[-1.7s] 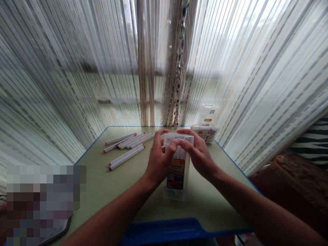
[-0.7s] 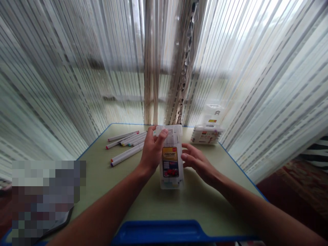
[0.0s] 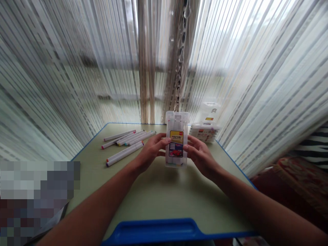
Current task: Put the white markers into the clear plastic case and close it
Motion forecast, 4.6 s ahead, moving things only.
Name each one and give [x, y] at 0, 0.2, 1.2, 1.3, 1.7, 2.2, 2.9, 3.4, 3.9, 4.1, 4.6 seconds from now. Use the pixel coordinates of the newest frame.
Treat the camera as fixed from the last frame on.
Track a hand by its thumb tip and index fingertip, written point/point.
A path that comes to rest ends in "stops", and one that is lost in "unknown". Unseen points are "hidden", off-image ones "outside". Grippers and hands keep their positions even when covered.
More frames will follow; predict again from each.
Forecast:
clear plastic marker case with red car label: [176, 139] [176, 140] [176, 142] [176, 142] [176, 140] [176, 140] [192, 158] [179, 170] [179, 171] stops
left hand: [172, 138]/[175, 138] [171, 140]/[175, 139] [170, 142]/[173, 135] [170, 142]/[172, 135] [169, 141]/[170, 135] [170, 141]/[169, 134] [189, 155]/[183, 143] [179, 136]/[177, 134] [181, 140]/[177, 136] [184, 145]/[177, 136] [180, 149]/[177, 134]
right hand: [183, 146]/[179, 137] [182, 146]/[179, 138] [183, 148]/[179, 136] [183, 149]/[179, 136] [183, 147]/[180, 132] [181, 147]/[179, 132] [199, 129]/[195, 127] [181, 137]/[178, 134] [180, 139]/[177, 136] [179, 142]/[177, 136] [182, 148]/[179, 134]

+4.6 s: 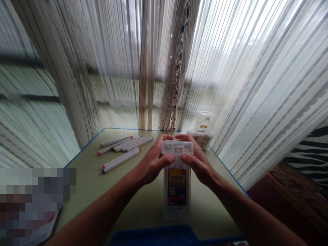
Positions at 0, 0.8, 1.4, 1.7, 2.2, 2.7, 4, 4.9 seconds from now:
left hand: [178, 156]/[175, 142] [173, 142]/[175, 143] [182, 154]/[175, 144] [179, 154]/[175, 144] [181, 156]/[176, 143] [174, 148]/[175, 143] [179, 149]/[176, 148] [181, 148]/[177, 147]
right hand: [179, 155]/[177, 141] [178, 148]/[177, 145] [176, 149]/[176, 144] [176, 152]/[176, 145] [178, 156]/[177, 141] [177, 154]/[178, 143] [180, 150]/[178, 147] [180, 149]/[179, 146]

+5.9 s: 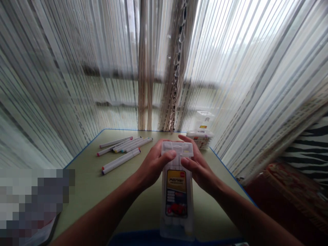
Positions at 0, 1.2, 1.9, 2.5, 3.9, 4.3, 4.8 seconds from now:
clear plastic marker case with red car label: [177, 189] [167, 154] [170, 153] [172, 149] [166, 144] [172, 143] [182, 138]
left hand: [177, 151]/[175, 146] [163, 141]/[177, 147] [173, 147]/[173, 143] [169, 147]/[172, 141] [167, 149]/[168, 139] [170, 156]/[170, 138] [173, 165]/[175, 143]
right hand: [181, 158]/[179, 137] [176, 160]/[166, 155] [169, 174]/[170, 154] [173, 167]/[171, 148] [174, 167]/[171, 150] [174, 165]/[173, 149] [178, 162]/[178, 146]

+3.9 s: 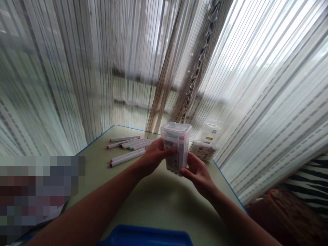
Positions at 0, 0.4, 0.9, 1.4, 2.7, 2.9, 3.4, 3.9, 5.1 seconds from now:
clear plastic marker case with red car label: [176, 148] [182, 147] [192, 145] [190, 143] [191, 141] [190, 142] [189, 148] [188, 151] [189, 151]
left hand: [178, 152]/[178, 144] [180, 159]/[180, 143] [180, 168]/[184, 148] [181, 166]/[182, 146] [179, 154]/[178, 145] [179, 153]/[178, 146] [182, 160]/[180, 148] [182, 167]/[181, 149] [182, 169]/[181, 150]
right hand: [180, 171]/[179, 154] [181, 169]/[181, 154] [185, 167]/[186, 152] [188, 162]/[187, 148] [191, 156]/[188, 147] [190, 156]/[186, 147] [181, 166]/[182, 152] [182, 169]/[179, 152] [181, 170]/[180, 153]

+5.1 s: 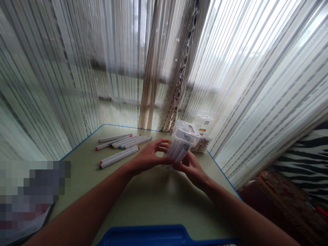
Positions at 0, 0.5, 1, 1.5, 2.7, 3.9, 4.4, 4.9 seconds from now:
clear plastic marker case with red car label: [181, 144] [181, 147] [178, 147] [174, 147] [177, 152] [174, 155] [174, 151] [177, 153]
left hand: [175, 163]/[173, 144] [175, 164]/[175, 143] [175, 166]/[175, 145] [174, 167]/[173, 147] [171, 157]/[170, 148] [165, 155]/[170, 144] stops
right hand: [174, 165]/[172, 148] [170, 171]/[170, 148] [180, 163]/[174, 156] [181, 161]/[175, 154] [171, 165]/[172, 149] [188, 157]/[185, 149] [187, 156]/[184, 151] [192, 153]/[190, 148]

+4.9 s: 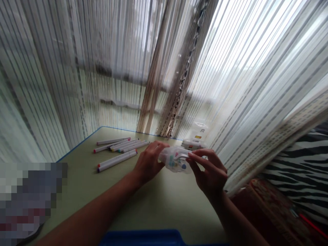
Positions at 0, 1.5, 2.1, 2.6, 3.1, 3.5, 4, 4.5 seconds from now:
clear plastic marker case with red car label: [175, 159] [175, 146] [180, 145] [180, 144] [183, 128] [186, 120] [185, 115] [187, 124]
left hand: [165, 160]/[170, 150] [171, 146]/[170, 154] [181, 143]/[175, 152] [182, 140]/[175, 146] [188, 125]/[180, 131] [193, 120]/[183, 119] [190, 110]/[183, 116] [190, 117]/[184, 124]
right hand: [189, 160]/[188, 155] [183, 151]/[176, 153] [190, 149]/[180, 154] [189, 147]/[178, 152] [197, 118]/[191, 123] [198, 102]/[193, 108] [195, 96]/[190, 104] [196, 104]/[190, 109]

